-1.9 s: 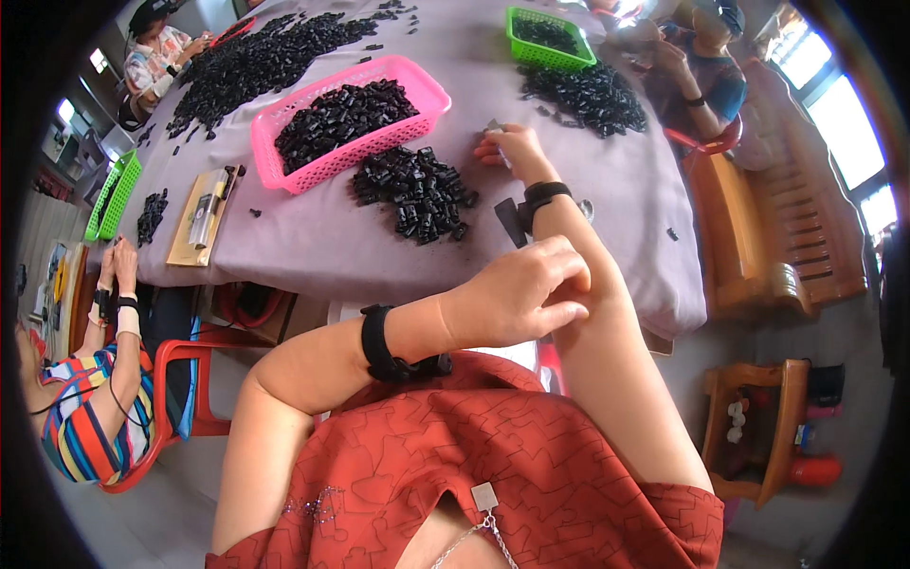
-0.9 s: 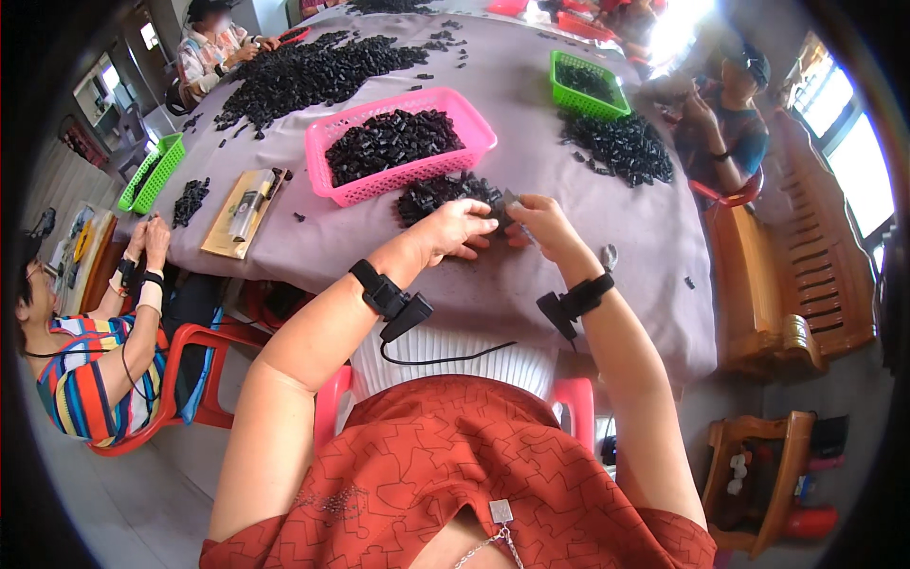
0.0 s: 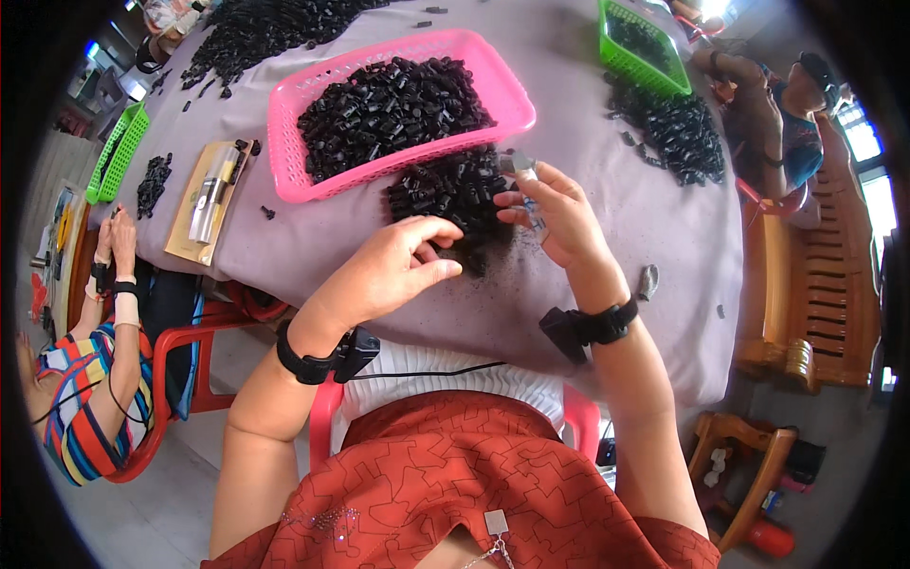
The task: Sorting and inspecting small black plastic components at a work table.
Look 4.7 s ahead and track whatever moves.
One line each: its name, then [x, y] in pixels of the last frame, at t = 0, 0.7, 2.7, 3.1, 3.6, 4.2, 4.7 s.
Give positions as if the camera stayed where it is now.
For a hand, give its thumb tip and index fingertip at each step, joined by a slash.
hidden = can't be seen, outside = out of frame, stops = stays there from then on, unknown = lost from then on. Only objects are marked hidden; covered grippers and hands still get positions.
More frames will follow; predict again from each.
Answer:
small metal trimming blade: [532, 212] [550, 186] [475, 244] [476, 237] [476, 257] [481, 251] [479, 261]
left hand: [451, 273]/[460, 245] [473, 276]/[492, 261] [437, 217]/[444, 203] [441, 224]/[451, 209] [441, 230]/[451, 215] stops
right hand: [524, 171]/[512, 170] [548, 182]/[536, 170] [481, 248]/[462, 229] [481, 248]/[458, 235] [481, 261]/[459, 244] [488, 257]/[465, 242] [486, 267]/[459, 241]

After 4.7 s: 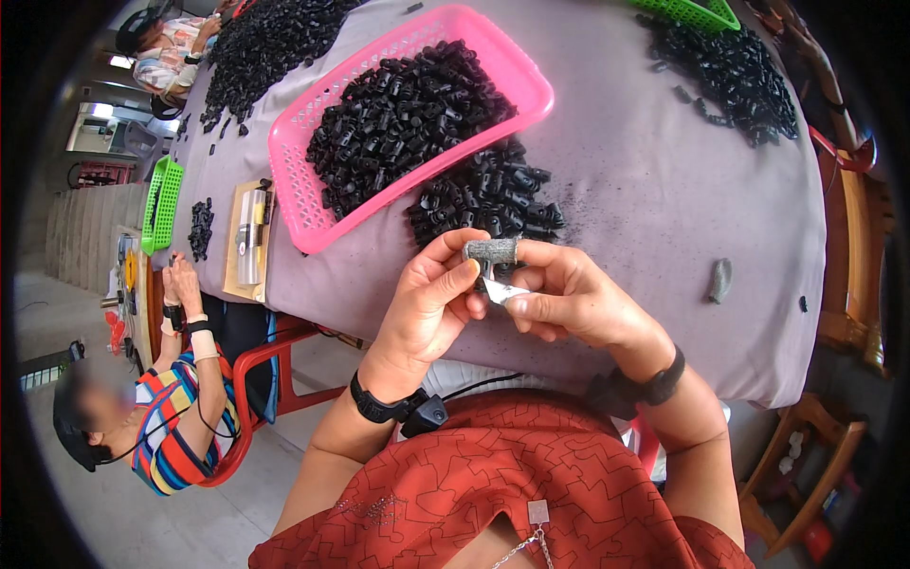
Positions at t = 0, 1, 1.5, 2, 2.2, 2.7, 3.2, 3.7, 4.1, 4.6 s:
small metal trimming blade: [505, 292] [517, 256] [524, 254] [527, 255] [523, 260] [520, 270] [506, 298] stops
small black plastic part: [482, 276] [437, 252] hidden hidden hidden hidden hidden hidden hidden hidden
small black plastic part: hidden hidden hidden [423, 270] [425, 271] [454, 269] [471, 278] [472, 273] [467, 263] [481, 273]
left hand: [468, 259]/[480, 234] [417, 244]/[434, 224] [354, 208]/[347, 171] [427, 279]/[426, 260] [424, 279]/[422, 265] [441, 261]/[459, 237] [457, 269]/[465, 223] [465, 266]/[470, 219] [447, 263]/[458, 248] [461, 269]/[474, 258]
right hand: [509, 303]/[483, 268] [519, 262]/[507, 266] [517, 267]/[515, 266] [516, 274]/[517, 270] [514, 278]/[512, 276] [511, 287]/[503, 280] [500, 321]/[478, 266] [501, 317]/[481, 255] [498, 313]/[483, 248] [496, 311]/[478, 259]

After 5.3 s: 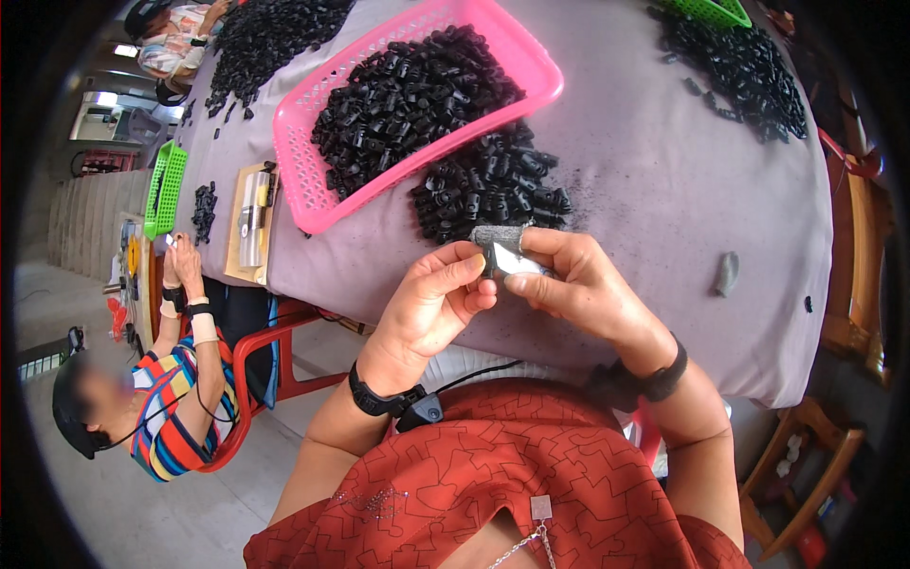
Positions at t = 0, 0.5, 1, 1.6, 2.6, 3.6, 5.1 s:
small metal trimming blade: [518, 263] [510, 279] [509, 281] [535, 241] [531, 245] [517, 264] [513, 281]
small black plastic part: [489, 262] [487, 259] [485, 258] [431, 206] hidden hidden hidden
small black plastic part: hidden hidden hidden hidden [445, 240] [456, 251] [483, 276]
left hand: [468, 257]/[482, 250] [465, 253]/[476, 248] [463, 251]/[479, 244] [408, 208]/[419, 190] [443, 250]/[444, 230] [442, 248]/[456, 228] [468, 269]/[487, 233]
right hand: [509, 286]/[491, 253] [505, 299]/[487, 252] [504, 301]/[483, 244] [522, 256]/[511, 249] [522, 263]/[520, 261] [510, 279]/[498, 249] [507, 307]/[483, 261]

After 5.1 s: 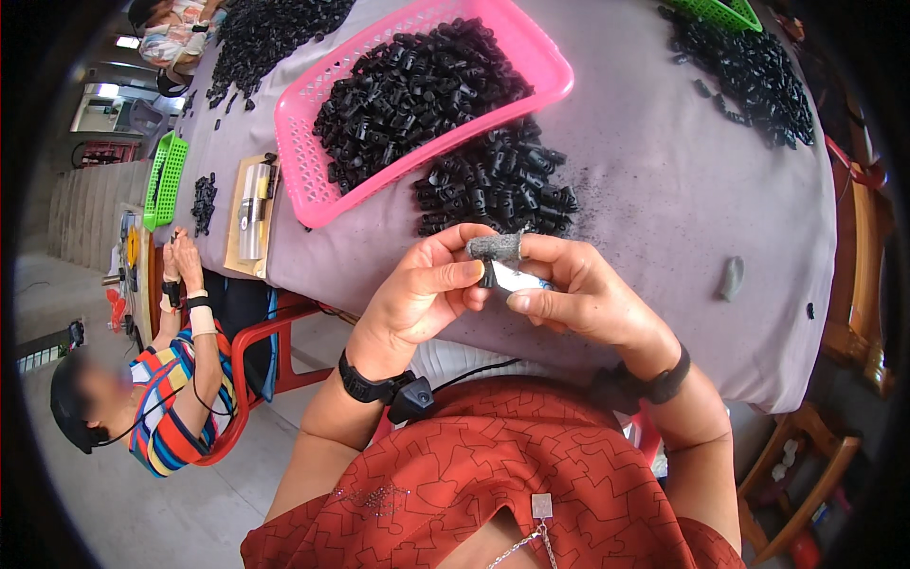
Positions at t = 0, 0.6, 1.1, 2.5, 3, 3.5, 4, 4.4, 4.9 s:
small metal trimming blade: [518, 280] [518, 282] [516, 284] [540, 240] [529, 248] [513, 283] stops
small black plastic part: hidden hidden hidden [430, 225] [463, 243] [492, 257] [491, 265] stops
left hand: [472, 267]/[492, 231] [470, 270]/[498, 233] [473, 271]/[500, 233] [425, 233]/[426, 217] [457, 251]/[466, 231] [469, 251]/[488, 241] [470, 254]/[487, 247] stops
right hand: [511, 307]/[487, 259] [514, 312]/[489, 267] [512, 311]/[484, 261] [532, 253]/[532, 253] [524, 264]/[511, 243] [512, 303]/[490, 236] stops

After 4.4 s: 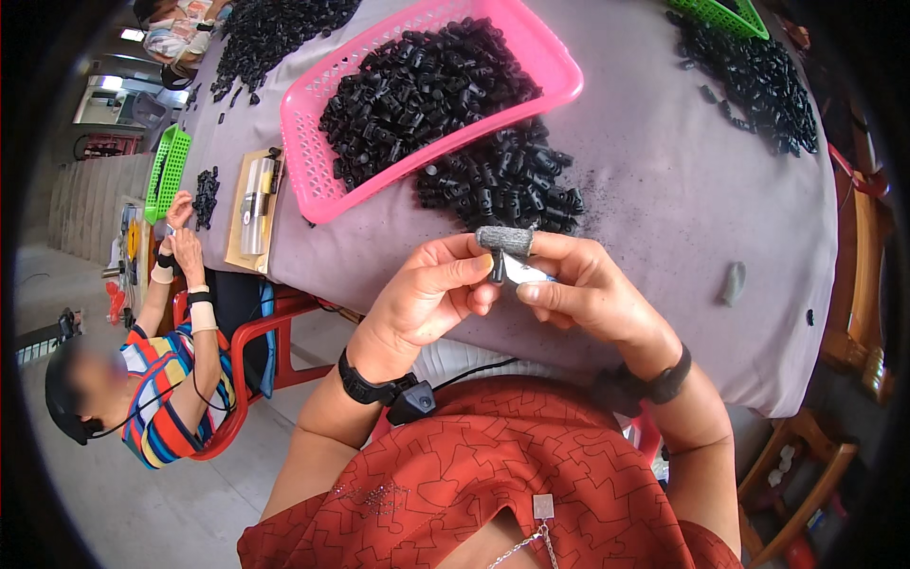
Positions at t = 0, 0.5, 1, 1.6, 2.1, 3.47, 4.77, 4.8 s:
small metal trimming blade: [525, 272] [523, 278] [537, 257] [546, 241] [540, 246] [520, 278] [523, 271] [528, 263]
small black plastic part: [498, 266] [498, 267] [466, 247] hidden hidden hidden hidden hidden
left hand: [480, 254]/[495, 252] [482, 254]/[496, 249] [451, 240]/[463, 229] [382, 171]/[381, 151] [432, 213]/[434, 198] [476, 248]/[497, 240] [480, 253]/[497, 247] [481, 253]/[497, 248]
right hand: [521, 291]/[493, 241] [517, 296]/[491, 239] [529, 272]/[503, 231] [537, 253]/[533, 253] [533, 260]/[530, 260] [518, 298]/[496, 228] [519, 288]/[494, 241] [521, 286]/[496, 244]

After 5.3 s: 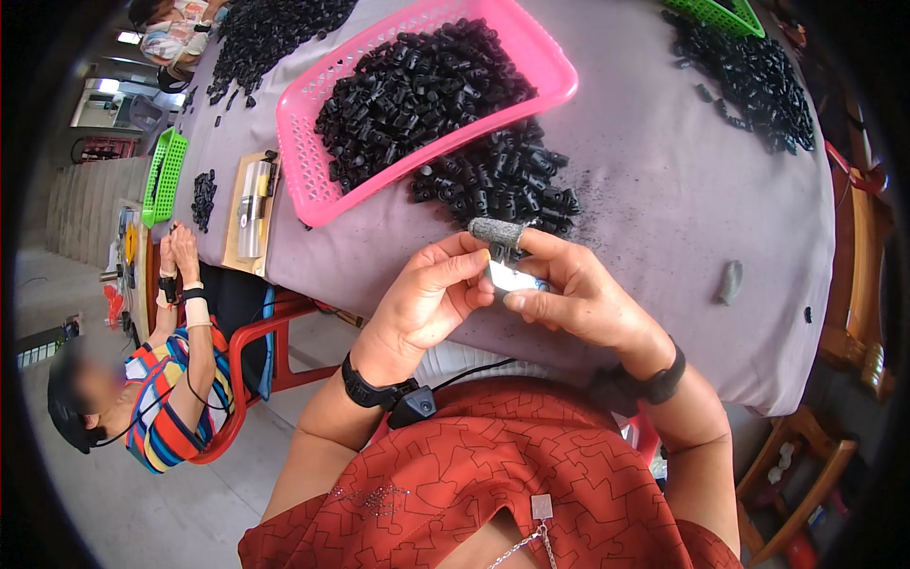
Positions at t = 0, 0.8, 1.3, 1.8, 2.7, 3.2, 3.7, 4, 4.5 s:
small metal trimming blade: [513, 279] [538, 254] [518, 251] [528, 250] [535, 241] [543, 241] [533, 243] [534, 243] [518, 272]
left hand: [472, 251]/[489, 241] [529, 387]/[561, 313] outside/[618, 555] outside/[643, 545] [522, 536]/[586, 522] [474, 258]/[469, 237] [473, 279]/[473, 255] [456, 279]/[450, 260] [451, 247]/[461, 241]
right hand: [510, 298]/[486, 235] [530, 264]/[531, 268] [513, 271]/[500, 261] [523, 265]/[518, 261] [525, 257]/[522, 255] [532, 255]/[530, 253] [524, 261]/[521, 254] [525, 262]/[519, 253] [513, 292]/[493, 232]

